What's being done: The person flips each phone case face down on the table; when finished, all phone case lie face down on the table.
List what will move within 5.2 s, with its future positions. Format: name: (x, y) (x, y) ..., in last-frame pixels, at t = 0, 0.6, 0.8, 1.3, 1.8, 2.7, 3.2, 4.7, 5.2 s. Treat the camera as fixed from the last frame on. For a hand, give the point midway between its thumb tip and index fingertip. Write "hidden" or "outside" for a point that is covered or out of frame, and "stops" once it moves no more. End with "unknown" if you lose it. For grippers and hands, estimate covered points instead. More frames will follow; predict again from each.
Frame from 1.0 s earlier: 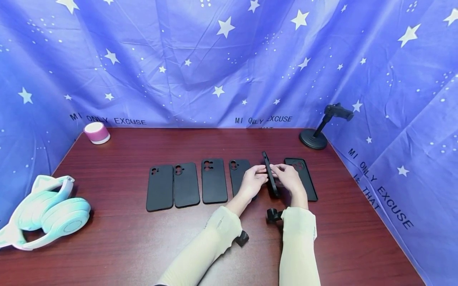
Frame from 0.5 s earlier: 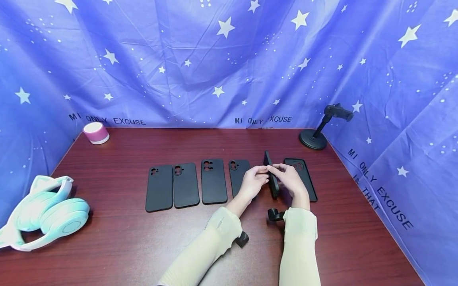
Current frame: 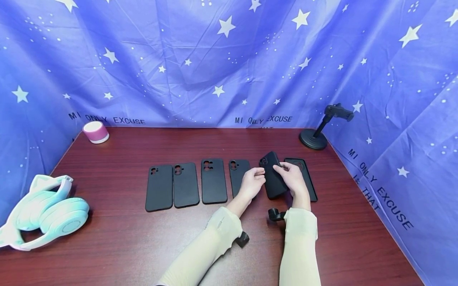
left hand: (268, 174) (268, 174) (268, 173) (264, 170) (262, 171) (283, 155) (291, 170) (295, 177) (293, 173)
right hand: (278, 165) (280, 168) (279, 169) (281, 167) (292, 166) (320, 170) (317, 176) (310, 179) (306, 173)

